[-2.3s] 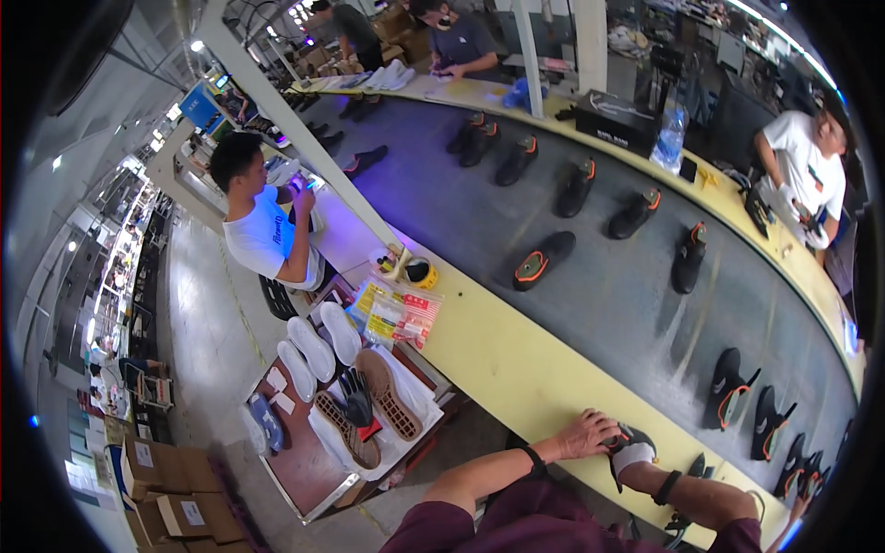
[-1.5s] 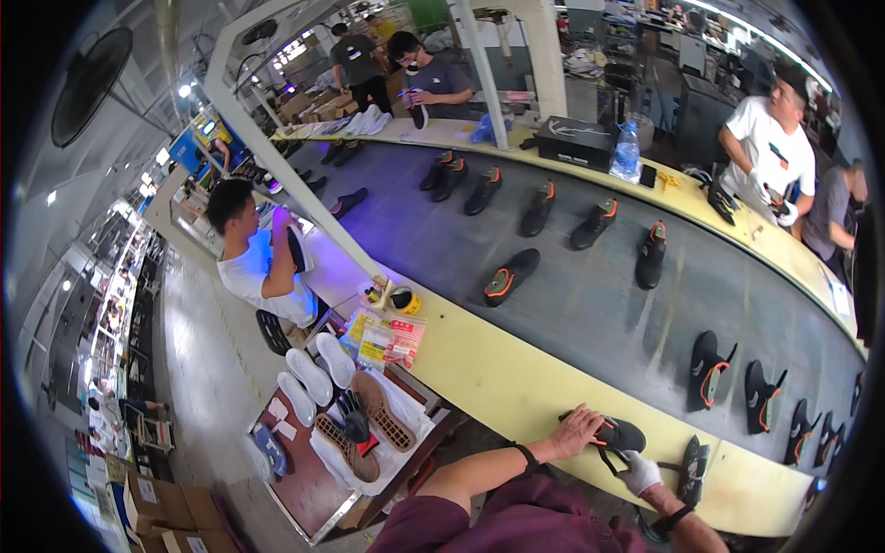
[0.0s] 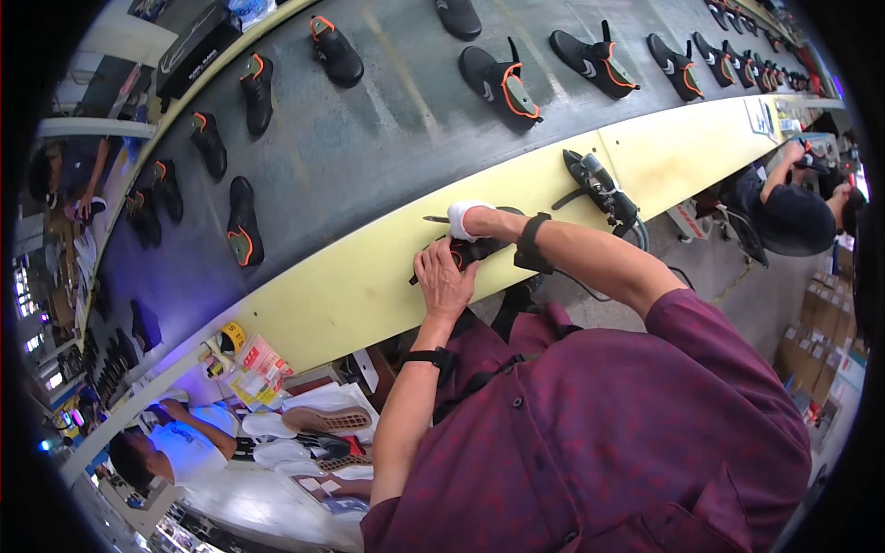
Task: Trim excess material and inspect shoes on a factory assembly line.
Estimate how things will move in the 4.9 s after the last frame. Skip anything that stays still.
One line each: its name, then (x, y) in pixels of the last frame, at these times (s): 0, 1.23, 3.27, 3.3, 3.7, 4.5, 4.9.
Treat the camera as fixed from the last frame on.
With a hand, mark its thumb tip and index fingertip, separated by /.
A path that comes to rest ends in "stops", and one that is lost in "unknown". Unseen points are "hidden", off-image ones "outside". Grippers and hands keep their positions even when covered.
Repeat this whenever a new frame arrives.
black shoe with orange trim: (470, 246) (534, 274) (512, 258) (501, 262) (369, 196) (303, 187) (298, 199)
black shoe with orange trim: (498, 84) (498, 84) (498, 84) (498, 84) (498, 84) (463, 96) (446, 197)
yellow-handled knife: (441, 218) hidden (551, 212) stops
black handheld power tool with hose: (599, 189) (599, 189) (593, 209) (590, 201) (595, 188) stops
left hand: (478, 261)/(450, 239) (480, 307)/(462, 288) (466, 243)/(501, 246) (461, 250)/(496, 254) (351, 209)/(386, 204) (303, 214)/(328, 210) (495, 217)/(442, 202)
right hand: (457, 239)/(465, 238) (507, 190)/(493, 203) (564, 214)/(578, 204) (565, 204)/(581, 196) (578, 181)/(590, 174) (492, 112)/(497, 108) (491, 203)/(484, 205)

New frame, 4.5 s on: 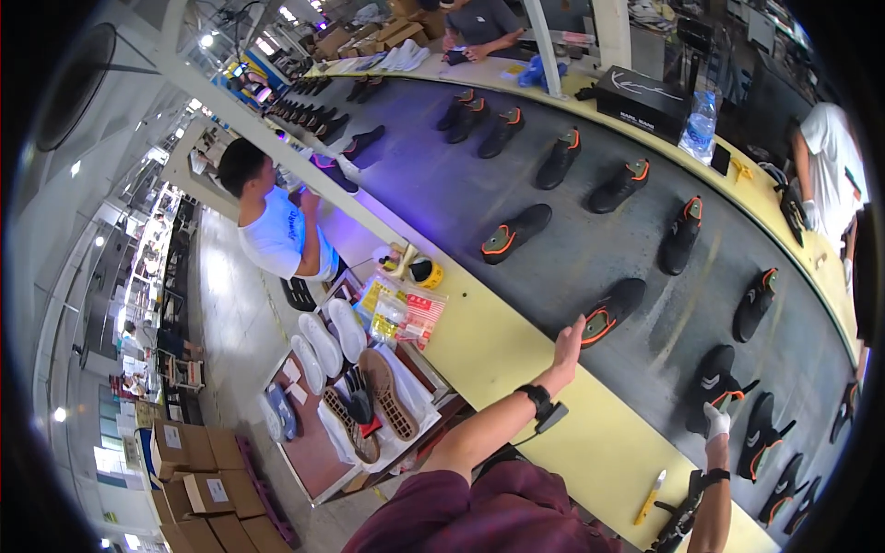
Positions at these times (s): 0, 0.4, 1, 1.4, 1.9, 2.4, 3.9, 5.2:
black shoe with orange trim: (610, 312) (589, 308) stops
black shoe with orange trim: (715, 387) (651, 423) (627, 443) (617, 466) (615, 467) (616, 473) (610, 470) (598, 460)
yellow-handled knife: (649, 498) (649, 498) (649, 498) (658, 480) (648, 477) (653, 485) (621, 474) (605, 476)
left hand: (578, 313)/(582, 326) (642, 470)/(634, 424) (588, 461)/(605, 429) (581, 460)/(610, 439) (587, 467)/(602, 451) (583, 472)/(610, 451) (605, 448)/(606, 445) (583, 484)/(577, 488)
right hand: (705, 406)/(710, 407) (639, 451)/(634, 446) (597, 478)/(603, 467) (649, 486)/(662, 475) (652, 482)/(652, 485) (644, 491)/(645, 490) (615, 489)/(621, 481) (602, 482)/(601, 468)

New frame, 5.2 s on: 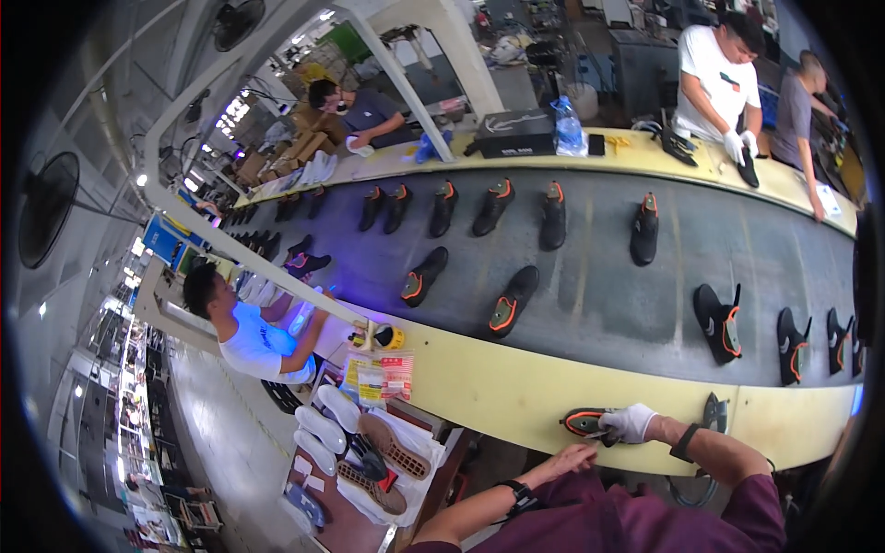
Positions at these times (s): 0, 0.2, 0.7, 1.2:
left hand: (596, 449)/(595, 457) (614, 442)/(610, 451) (602, 460)/(607, 440) (613, 454)/(607, 448)

